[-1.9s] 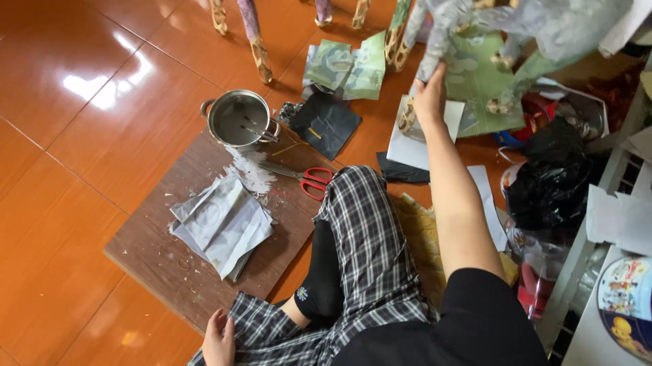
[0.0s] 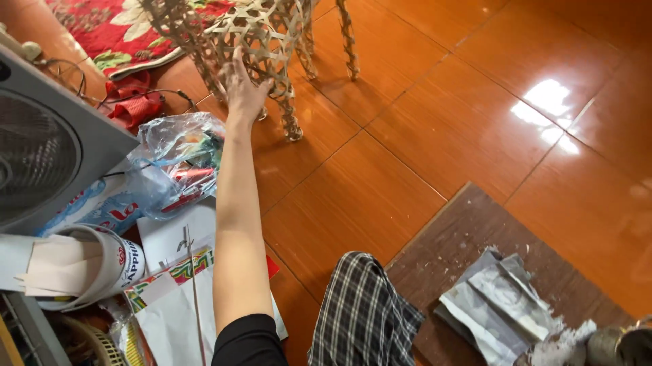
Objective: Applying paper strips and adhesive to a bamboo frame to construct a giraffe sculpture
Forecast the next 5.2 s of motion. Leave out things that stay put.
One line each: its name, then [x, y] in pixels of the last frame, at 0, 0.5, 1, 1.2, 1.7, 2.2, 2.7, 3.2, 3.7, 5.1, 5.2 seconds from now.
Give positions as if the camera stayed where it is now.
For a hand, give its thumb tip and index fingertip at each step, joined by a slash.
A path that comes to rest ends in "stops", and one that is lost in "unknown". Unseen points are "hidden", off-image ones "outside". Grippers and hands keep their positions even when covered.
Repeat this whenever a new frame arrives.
woven bamboo animal frame: [260, 41] [266, 34] [396, 104] [373, 176] [393, 182] [379, 154] stops
green printed paper sheet: outside outside outside outside outside outside outside outside outside [520, 313] [522, 312]
left hand: [266, 80]/[235, 40] [275, 70]/[256, 47] [348, 163]/[347, 164] [343, 205]/[345, 202] [447, 288]/[457, 288] [432, 320]/[446, 312] outside outside outside [455, 289]/[451, 280] [454, 289]/[450, 279]

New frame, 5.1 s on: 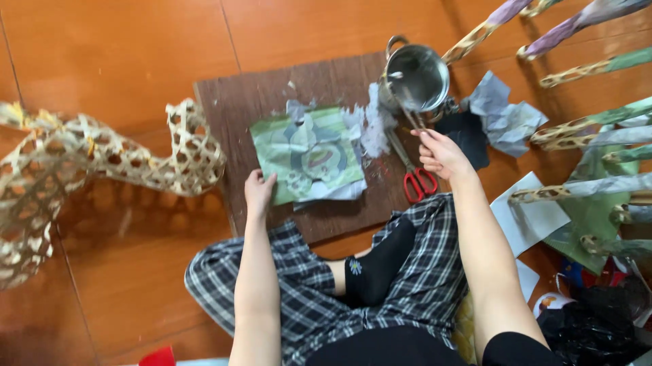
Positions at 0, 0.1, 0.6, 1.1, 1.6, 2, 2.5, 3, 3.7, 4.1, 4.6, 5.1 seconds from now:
green printed paper sheet: [306, 155] [306, 153] [300, 151] [304, 148] [302, 149] [304, 149] [304, 148] [303, 149] [297, 144] stops
thin two-pronged glue tongs: [410, 107] [410, 111] [328, 133] [351, 196] [344, 143] [355, 131] [410, 73] [400, 98] [284, 142] [284, 188] [324, 159] [296, 139]
right hand: [422, 132]/[415, 127] [422, 145]/[411, 140] [347, 162]/[344, 156] [380, 219]/[375, 210] [365, 184]/[359, 158] [358, 160]/[357, 143] [407, 107]/[406, 107] [404, 123]/[399, 122] [306, 173]/[294, 157] [321, 226]/[308, 203] [339, 196]/[337, 185] [305, 163]/[302, 153]

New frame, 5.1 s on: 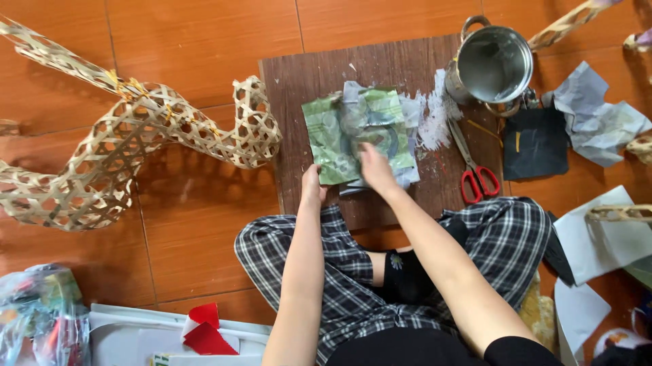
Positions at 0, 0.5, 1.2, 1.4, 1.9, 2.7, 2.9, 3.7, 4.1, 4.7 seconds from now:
woven bamboo animal frame: [117, 142] [117, 142] [117, 142] [117, 142] [117, 142] [117, 142] [117, 142] [233, 239] [222, 210] [352, 208]
green printed paper sheet: [357, 134] [356, 128] [356, 132] [356, 133] [359, 132] [363, 146] [423, 157] [492, 204] [520, 230] [524, 213]
thin two-pronged glue tongs: [354, 132] [331, 166] [396, 146] [412, 127] [502, 100] [511, 117] stops
left hand: [320, 162]/[322, 161] [311, 151]/[321, 153] [322, 154]/[322, 153] [324, 156]/[324, 155] [331, 154]/[330, 153] [338, 175]/[340, 171] [253, 172]/[240, 174] [260, 170]/[249, 168] [226, 132]/[183, 130] [352, 193]/[337, 179]
right hand: [359, 155]/[357, 145] [355, 193]/[350, 183] [388, 166]/[386, 160] [409, 153]/[408, 147] [501, 100]/[478, 100] [399, 137]/[380, 137] [448, 139]/[423, 133] [521, 205]/[489, 196] [560, 211]/[519, 229] [531, 213]/[493, 185]

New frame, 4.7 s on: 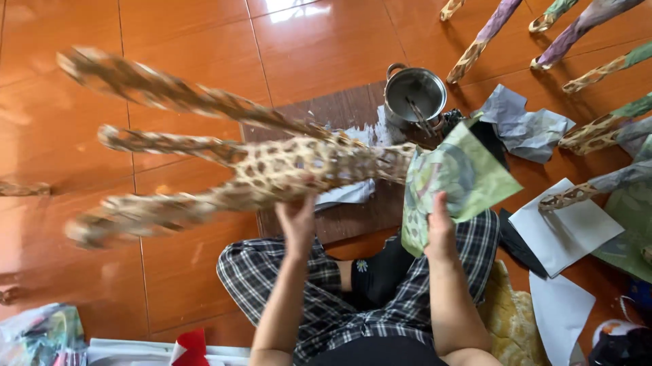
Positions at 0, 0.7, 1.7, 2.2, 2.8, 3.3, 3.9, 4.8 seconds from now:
woven bamboo animal frame: [290, 168] [286, 185] [287, 182] [290, 178] [298, 175] [297, 180] [301, 176] [302, 177]
green printed paper sheet: [453, 185] [349, 178] [338, 169] [341, 163] [338, 171] [334, 177] [336, 183] [350, 174]
left hand: [319, 190]/[305, 179] [310, 198]/[303, 179] [311, 160]/[313, 162] [310, 160]/[295, 146] [317, 217]/[318, 196] [333, 141]/[340, 132] [344, 142]/[345, 118] [348, 157]/[341, 168]
right hand: [453, 181]/[428, 169] [340, 214]/[326, 188] [359, 188]/[351, 162] [354, 189]/[351, 153] [348, 191]/[352, 153] [354, 197]/[354, 161] [355, 202]/[355, 164] [351, 191]/[350, 160]

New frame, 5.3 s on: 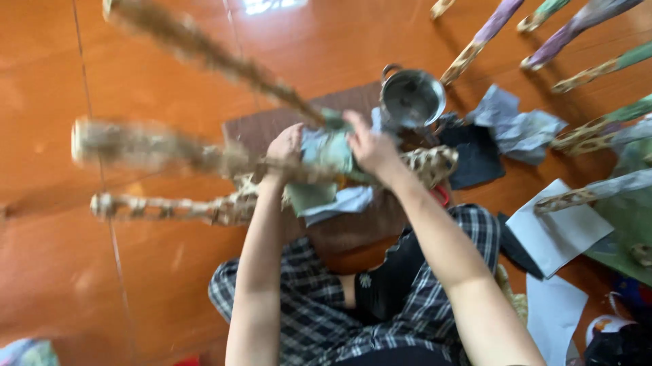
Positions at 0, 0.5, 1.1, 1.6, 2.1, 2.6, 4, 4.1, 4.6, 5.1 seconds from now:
woven bamboo animal frame: [290, 168] [290, 165] [277, 167] [272, 172] [260, 206] [300, 206] [300, 216] [301, 212] [310, 217] [291, 244]
green printed paper sheet: [324, 161] [322, 150] [316, 151] [314, 155] [316, 206] [356, 202] [350, 220] [348, 217] [321, 191] [282, 198]
left hand: [306, 134]/[303, 127] [356, 180]/[331, 164] [333, 186]/[338, 190] [331, 218]/[335, 214] [349, 177]/[334, 171] [348, 195]/[348, 174] [346, 190]/[349, 177] [342, 184]/[343, 173] [266, 155]/[289, 128] [188, 156]/[229, 124]
right hand: [349, 137]/[345, 112] [352, 120]/[349, 98] [346, 124]/[340, 102] [343, 126]/[336, 103] [346, 190]/[349, 159] [366, 162]/[364, 165] [351, 156]/[342, 165] [345, 157]/[343, 151] [303, 220]/[303, 157] [309, 229]/[327, 173]

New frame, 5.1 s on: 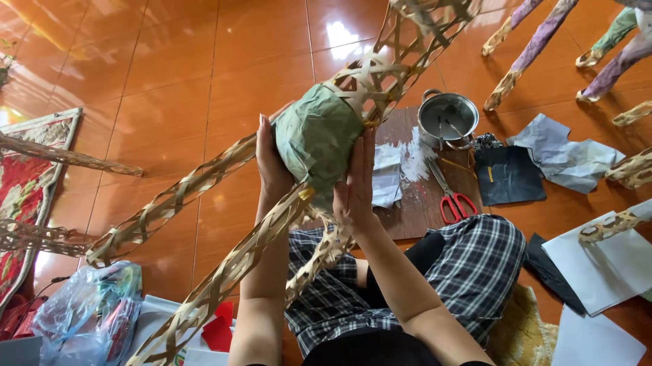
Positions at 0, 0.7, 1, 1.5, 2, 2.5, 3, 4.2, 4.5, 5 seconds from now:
woven bamboo animal frame: [318, 163] [318, 173] [316, 173] [242, 129] [254, 168] [225, 109] stops
green printed paper sheet: [318, 140] [316, 148] [315, 154] [179, 114] [236, 171] [204, 109] stops
thin two-pronged glue tongs: [452, 130] [452, 130] [452, 130] [452, 130] [452, 130] [452, 130] [452, 130] [435, 129] [431, 129] [382, 177]
grey printed paper sheet: [386, 175] [386, 175] [386, 175] [386, 175] [386, 175] [386, 175] [340, 140] [342, 141] [334, 151] [330, 153]
left hand: [262, 111]/[292, 98] [264, 122]/[280, 113] [262, 123]/[286, 117] [141, 117]/[159, 97] [218, 194]/[231, 178] [237, 193]/[245, 189] [354, 208]/[337, 199] [346, 203]/[346, 199] [347, 201]/[348, 198] [351, 207]/[350, 201]
right hand: [338, 180]/[357, 138] [353, 150]/[368, 139] [361, 149]/[379, 130] [359, 218]/[336, 220] [335, 234]/[338, 218] [306, 161]/[307, 156] [359, 204]/[362, 195] [446, 153]/[439, 150] [440, 164]/[433, 157] [399, 216]/[391, 198]

